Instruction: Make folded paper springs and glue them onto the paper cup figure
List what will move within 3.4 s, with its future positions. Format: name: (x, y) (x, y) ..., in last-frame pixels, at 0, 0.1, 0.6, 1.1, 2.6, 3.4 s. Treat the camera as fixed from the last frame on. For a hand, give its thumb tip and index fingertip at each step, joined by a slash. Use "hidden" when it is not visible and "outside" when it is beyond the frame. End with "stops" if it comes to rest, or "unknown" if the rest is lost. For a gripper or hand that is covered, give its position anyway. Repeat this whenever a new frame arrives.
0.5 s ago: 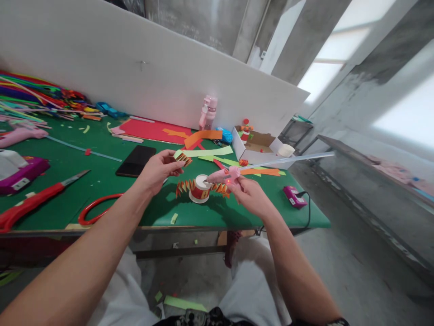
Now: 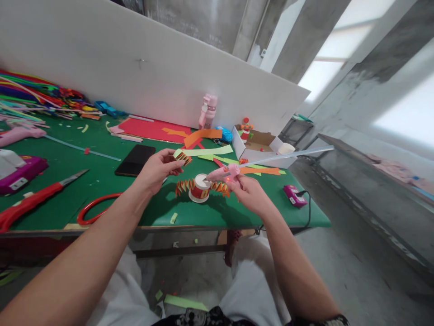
right hand: (227, 180)/(239, 191) (227, 180)/(239, 192) (228, 180)/(240, 191) (228, 181)/(241, 191) (228, 181)/(237, 190) (230, 176)/(225, 180)

